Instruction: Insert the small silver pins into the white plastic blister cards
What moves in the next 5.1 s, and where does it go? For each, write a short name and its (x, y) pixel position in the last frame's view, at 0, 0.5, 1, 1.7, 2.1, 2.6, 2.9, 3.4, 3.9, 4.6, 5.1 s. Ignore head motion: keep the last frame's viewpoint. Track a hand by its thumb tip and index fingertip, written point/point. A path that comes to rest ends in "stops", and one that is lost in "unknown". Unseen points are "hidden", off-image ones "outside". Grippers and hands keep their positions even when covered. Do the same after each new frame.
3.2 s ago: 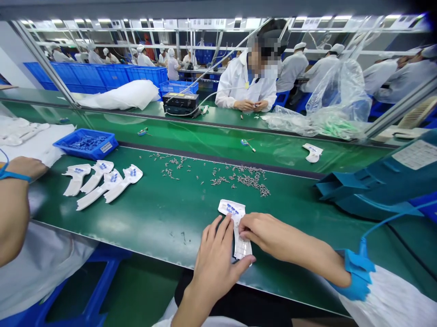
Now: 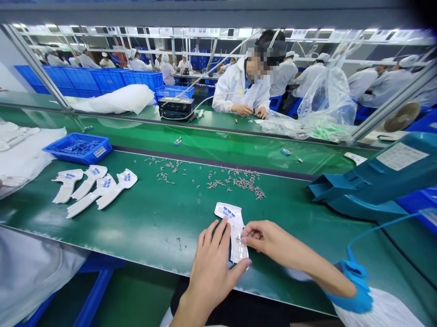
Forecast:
white plastic card with blue print: (236, 231) (232, 230) (232, 225) (264, 150) (346, 155) stops
white plastic card with blue print: (119, 187) (119, 187) (119, 187) (119, 187) (124, 198) (154, 207) (185, 217) (238, 232) (236, 231) stops
left hand: (248, 262)/(233, 225) (249, 263)/(234, 226) (247, 261)/(233, 224) (166, 211)/(157, 196) (131, 221)/(130, 212) unknown
right hand: (240, 238)/(242, 244) (243, 239)/(243, 239) (239, 236)/(237, 231) (256, 171)/(252, 176) (264, 176)/(259, 173) (262, 179)/(257, 176) (265, 179)/(261, 181) (242, 236)/(243, 248) (238, 231)/(240, 242) (238, 231)/(241, 243) (239, 235)/(243, 232)

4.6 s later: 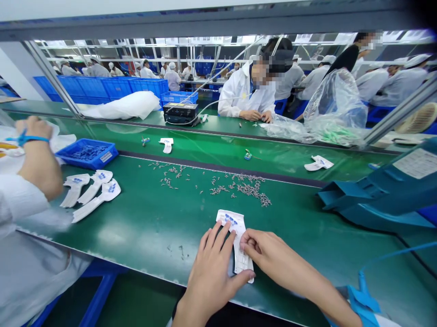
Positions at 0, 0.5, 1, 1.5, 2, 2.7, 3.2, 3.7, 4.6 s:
white plastic card with blue print: (239, 240) (239, 238) (240, 240) (240, 240) (239, 240) (238, 241) (238, 241) (238, 240) (318, 152)
left hand: (252, 276)/(238, 233) (250, 273)/(238, 233) (249, 273)/(238, 233) (250, 274)/(238, 233) (251, 273)/(237, 233) (250, 274)/(237, 234) (250, 272)/(237, 233) (246, 272)/(237, 232) (126, 206)/(115, 199)
right hand: (242, 241)/(245, 254) (244, 244)/(247, 242) (265, 206)/(262, 204) (259, 203)/(258, 207) (266, 214)/(259, 216) (246, 244)/(241, 240) (248, 245)/(244, 236) (241, 248)/(240, 232) (271, 171)/(266, 169)

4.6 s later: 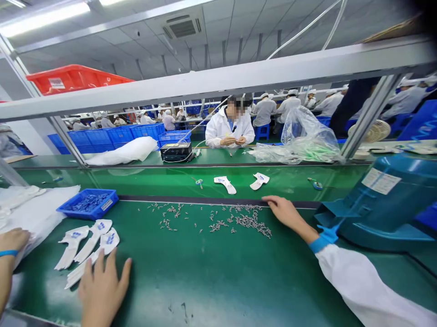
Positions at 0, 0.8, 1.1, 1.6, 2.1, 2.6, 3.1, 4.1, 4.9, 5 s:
white plastic card with blue print: (98, 253) (229, 278) (242, 287) stops
left hand: (127, 258)/(116, 250) (236, 321)/(240, 288) (251, 240)/(254, 230) (256, 232)/(258, 231) (253, 226)/(256, 221) (256, 224)/(259, 226) (252, 219)/(256, 218) (254, 228)/(257, 223) stops
right hand: (266, 200)/(261, 198) (268, 219)/(263, 212) (256, 230)/(251, 219) (257, 228)/(253, 215) (259, 222)/(258, 213) (258, 222)/(260, 216) (256, 222)/(256, 221) (254, 227)/(255, 231) stops

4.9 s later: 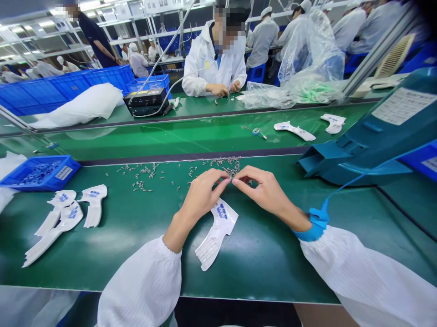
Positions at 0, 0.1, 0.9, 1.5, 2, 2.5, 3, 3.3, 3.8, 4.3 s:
small silver pin: (231, 179) (232, 179) (233, 177) (236, 189) (233, 188) (234, 183) (234, 180) stops
left hand: (229, 182)/(231, 179) (229, 181)/(231, 179) (231, 177)/(233, 178) (232, 190)/(235, 195) (233, 186)/(233, 196) (230, 183)/(235, 183) (229, 183)/(234, 182) (228, 182)/(232, 181) (231, 181)/(234, 183) (227, 179)/(229, 191)
right hand: (234, 180)/(233, 185) (235, 180)/(234, 184) (236, 179)/(236, 184) (238, 192)/(241, 197) (238, 191)/(238, 195) (234, 184)/(239, 189) (235, 184)/(240, 188) (234, 184)/(236, 189) stops

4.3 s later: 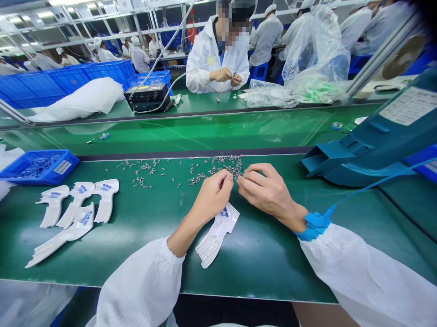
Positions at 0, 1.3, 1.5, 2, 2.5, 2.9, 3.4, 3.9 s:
left hand: (230, 177)/(231, 189) (232, 185)/(236, 184) (231, 185)/(232, 185) (236, 181)/(237, 180) (240, 182)/(240, 182) (241, 182)/(239, 178) (239, 180)/(237, 175) (241, 180)/(238, 179)

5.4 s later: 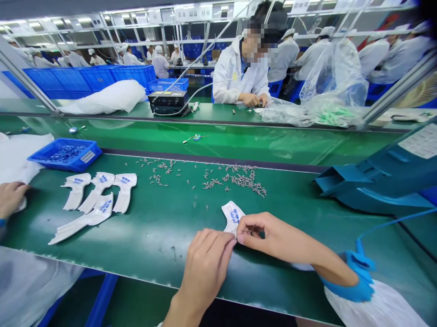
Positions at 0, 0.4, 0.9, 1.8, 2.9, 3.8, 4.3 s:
white plastic card with blue print: (231, 228) (225, 239) (223, 243) (218, 250) (216, 241) (220, 238) (218, 235)
small silver pin: (236, 237) (228, 243) (223, 244) hidden hidden hidden hidden
left hand: (230, 242)/(237, 241) (226, 261)/(227, 240) (226, 268)/(226, 247) (223, 262)/(220, 242) (201, 247)/(205, 250) (226, 270)/(223, 240) (221, 262)/(217, 231)
right hand: (236, 238)/(240, 246) (227, 239)/(232, 250) (224, 242)/(231, 253) (205, 212)/(205, 210) (203, 241)/(201, 247) (225, 243)/(230, 253) (221, 243)/(229, 244)

